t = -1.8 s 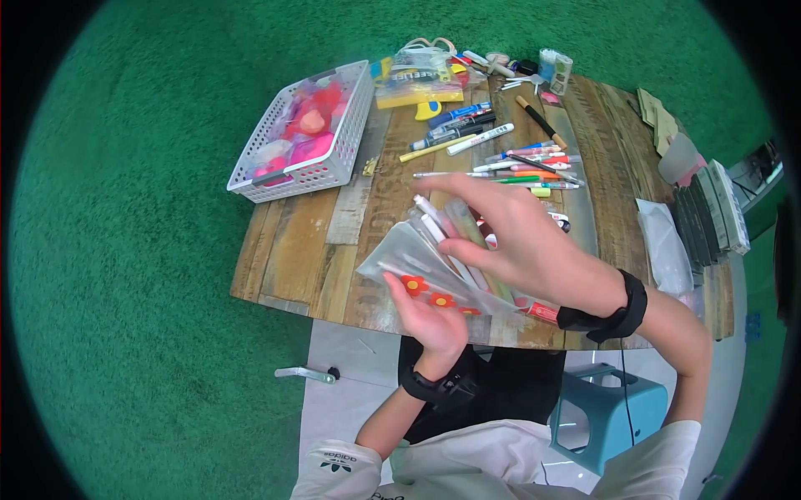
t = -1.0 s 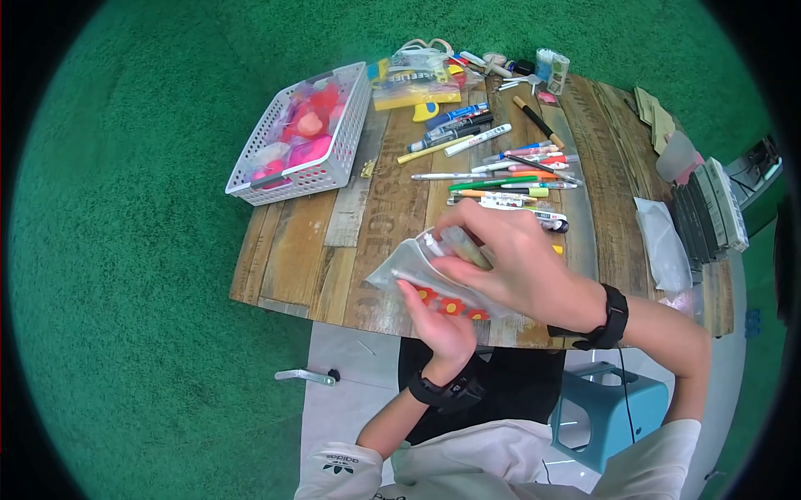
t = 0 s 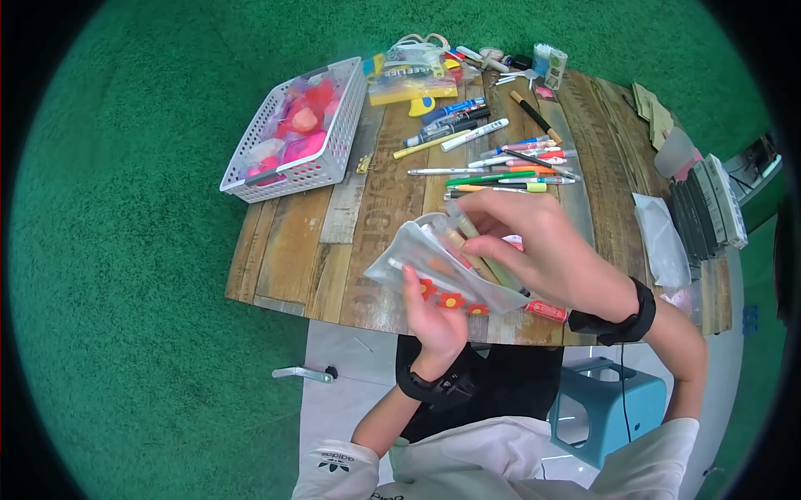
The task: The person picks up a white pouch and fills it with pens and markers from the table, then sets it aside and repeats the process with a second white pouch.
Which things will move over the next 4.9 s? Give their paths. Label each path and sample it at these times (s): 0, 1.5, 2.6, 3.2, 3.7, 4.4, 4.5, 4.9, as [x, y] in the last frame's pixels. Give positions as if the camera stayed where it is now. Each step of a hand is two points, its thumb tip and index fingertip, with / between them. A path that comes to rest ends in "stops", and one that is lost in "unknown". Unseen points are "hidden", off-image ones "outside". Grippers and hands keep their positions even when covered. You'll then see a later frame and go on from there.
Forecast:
translucent white pouch with orange flowers: [441, 270] [477, 259] [514, 148] [505, 164] [507, 180] [501, 167] stops
bunch of pastel and white pens: [478, 254] [491, 256] [512, 150] [506, 170] [506, 191] [498, 175] stops
left hand: [398, 270]/[421, 235] [441, 241]/[460, 215] [501, 136]/[494, 125] [489, 150]/[488, 142] [457, 155]/[475, 153] [474, 150]/[476, 142] [469, 149]/[476, 143] [493, 160]/[489, 150]
right hand: [468, 248]/[464, 206] [490, 252]/[489, 227] [516, 121]/[525, 136] [507, 134]/[504, 127] [500, 142]/[504, 126] [498, 140]/[500, 118] [498, 136]/[501, 118] [487, 131]/[497, 116]

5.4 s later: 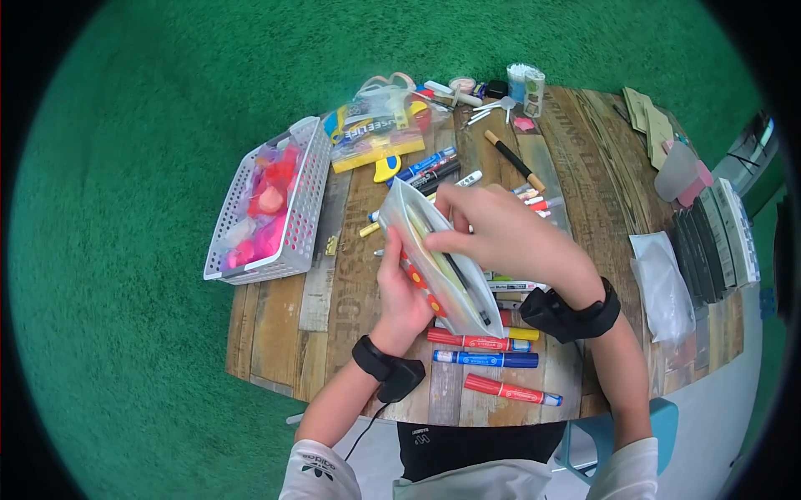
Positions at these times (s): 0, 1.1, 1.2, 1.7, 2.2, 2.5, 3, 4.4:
translucent white pouch with orange flowers: [438, 260] [421, 236] [420, 237] [406, 236] [439, 252] [441, 251] [449, 246] [427, 245]
bunch of pastel and white pens: [443, 260] [418, 227] [417, 228] [398, 227] [442, 255] [443, 256] [450, 255] [430, 248]
left hand: [382, 228]/[431, 213] [387, 220]/[413, 204] [382, 219]/[406, 203] [377, 221]/[409, 209] [391, 233]/[428, 213] [412, 235]/[435, 222] [413, 230]/[437, 217] [378, 225]/[426, 212]
right hand: [432, 234]/[446, 216] [455, 251]/[472, 250] [460, 253]/[477, 255] [445, 265]/[456, 257] [430, 239]/[438, 226] [438, 241]/[443, 228] [437, 233]/[436, 199] [444, 187]/[462, 208]

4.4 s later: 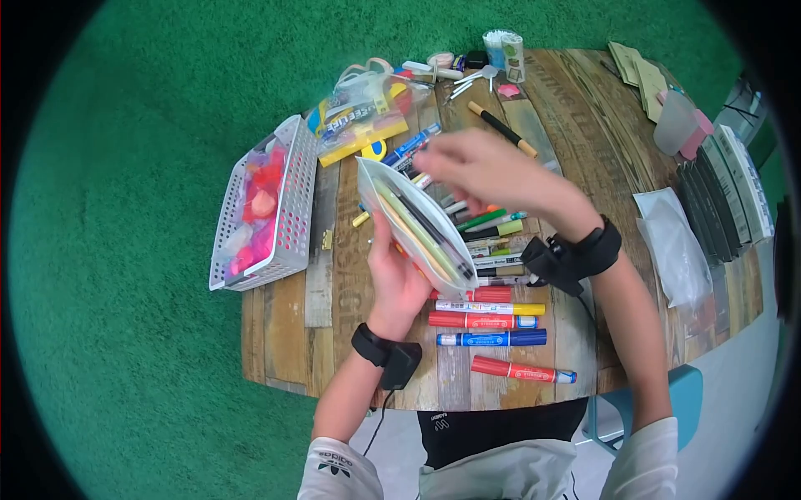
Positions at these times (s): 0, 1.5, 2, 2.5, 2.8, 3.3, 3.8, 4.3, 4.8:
translucent white pouch with orange flowers: [416, 227] [368, 225] [366, 224] [383, 210] [393, 208] [397, 207] [411, 209] [411, 211] [416, 214]
bunch of pastel and white pens: [419, 230] [368, 225] [365, 224] [385, 210] [392, 210] [394, 207] [407, 208] [405, 218] [407, 222]
thin dark gray pen: hidden [489, 192] [437, 201] [455, 208] [463, 208] [464, 173] [408, 160] [403, 185] [403, 154]
green pen: [482, 219] [482, 219] [482, 219] [482, 219] [463, 210] [433, 196] [368, 200] [395, 201] [396, 218]
left hand: [362, 213]/[411, 194] [354, 212]/[372, 193] [348, 211]/[369, 190] [339, 213]/[362, 188] [338, 212]/[372, 186] [342, 210]/[374, 184] [347, 210]/[383, 181] [351, 211]/[389, 184] [356, 209]/[393, 183]
right hand: [417, 165]/[443, 184] [524, 197]/[520, 184] [465, 207]/[459, 192] [472, 223]/[472, 210] [473, 228]/[474, 213] [494, 193]/[499, 179] [428, 182]/[448, 177] [427, 210]/[440, 201] [408, 181]/[426, 180]

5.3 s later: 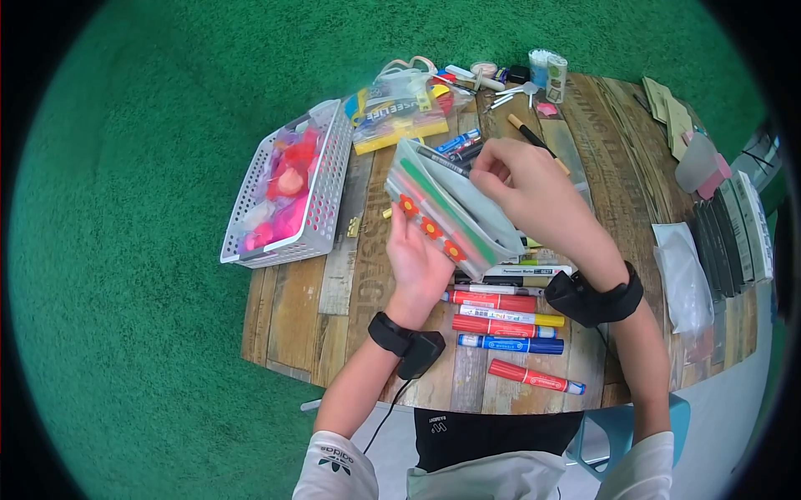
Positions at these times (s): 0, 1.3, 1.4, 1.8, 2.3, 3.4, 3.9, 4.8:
green pen: [448, 209] [439, 173] [439, 174] [445, 174] [447, 178] [456, 208] [457, 210] hidden
left hand: [396, 202]/[430, 180] [404, 199]/[445, 177] [407, 200]/[447, 179] [411, 202]/[451, 182] [406, 203]/[446, 181] [403, 199]/[442, 177] [402, 199]/[439, 176] unknown
right hand: [480, 173]/[488, 173] [464, 211]/[478, 203] [467, 215]/[483, 210] [476, 212]/[487, 209] [473, 215]/[477, 215] [472, 203]/[468, 194] [471, 197]/[479, 194] [469, 204]/[473, 192]

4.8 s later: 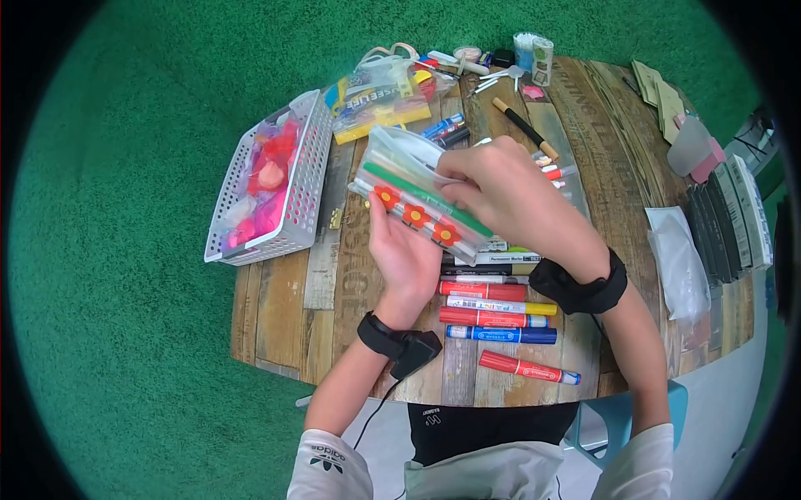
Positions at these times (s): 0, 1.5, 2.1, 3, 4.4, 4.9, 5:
translucent white pouch with orange flowers: [419, 194] [415, 202] [438, 215] [435, 213] [429, 222] stops
bunch of pastel and white pens: hidden [409, 185] [438, 215] [436, 213] [429, 222] stops
thin dark gray pen: hidden [413, 171] [441, 206] [430, 204] [417, 225] stops
green pen: hidden [410, 210] [430, 230] [428, 230] [414, 234] [433, 255] [433, 255]
right hand: [451, 189]/[455, 177] [437, 221]/[437, 209] [439, 199]/[456, 170] [445, 211]/[459, 185] [432, 220]/[448, 191] [434, 213]/[438, 187] [434, 214]/[437, 191]

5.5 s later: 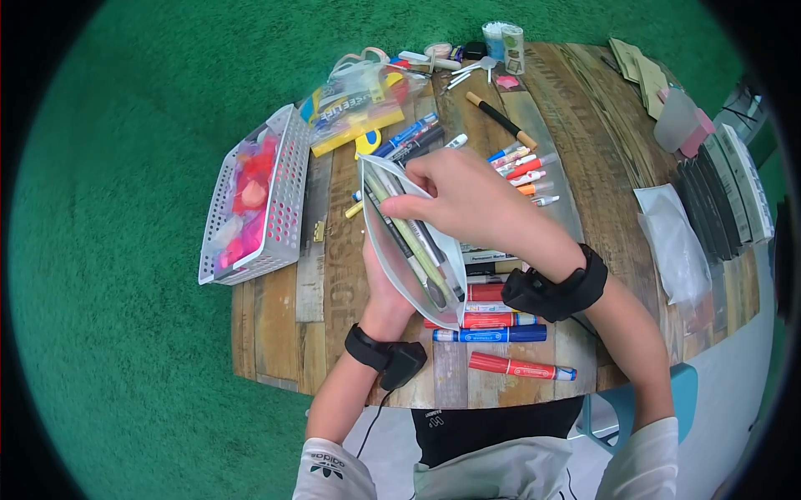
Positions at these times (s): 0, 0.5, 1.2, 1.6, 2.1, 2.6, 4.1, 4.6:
translucent white pouch with orange flowers: [412, 240] [404, 251] [416, 247] [415, 248] [422, 232] [389, 203] [377, 217] [364, 217]
bunch of pastel and white pens: [416, 244] [407, 252] [418, 247] [419, 249] [425, 233] [383, 200] [378, 215] [363, 211]
thin dark gray pen: [400, 241] [392, 248] [400, 239] [403, 238] [407, 232] hidden [364, 215] [352, 213]
green pen: hidden hidden hidden hidden [425, 262] [392, 212] hidden hidden
left hand: [367, 202]/[407, 183] [374, 210]/[414, 188] [367, 200]/[414, 186] [369, 201]/[421, 191] [363, 200]/[412, 183] [353, 197]/[381, 170] [343, 198]/[389, 181] [333, 199]/[374, 177]
right hand: [391, 209]/[434, 205] [388, 228]/[421, 212] [398, 213]/[425, 211] [407, 208]/[427, 213] [412, 195]/[435, 196] [418, 186]/[408, 172] [528, 173]/[527, 165] [530, 186]/[524, 182]

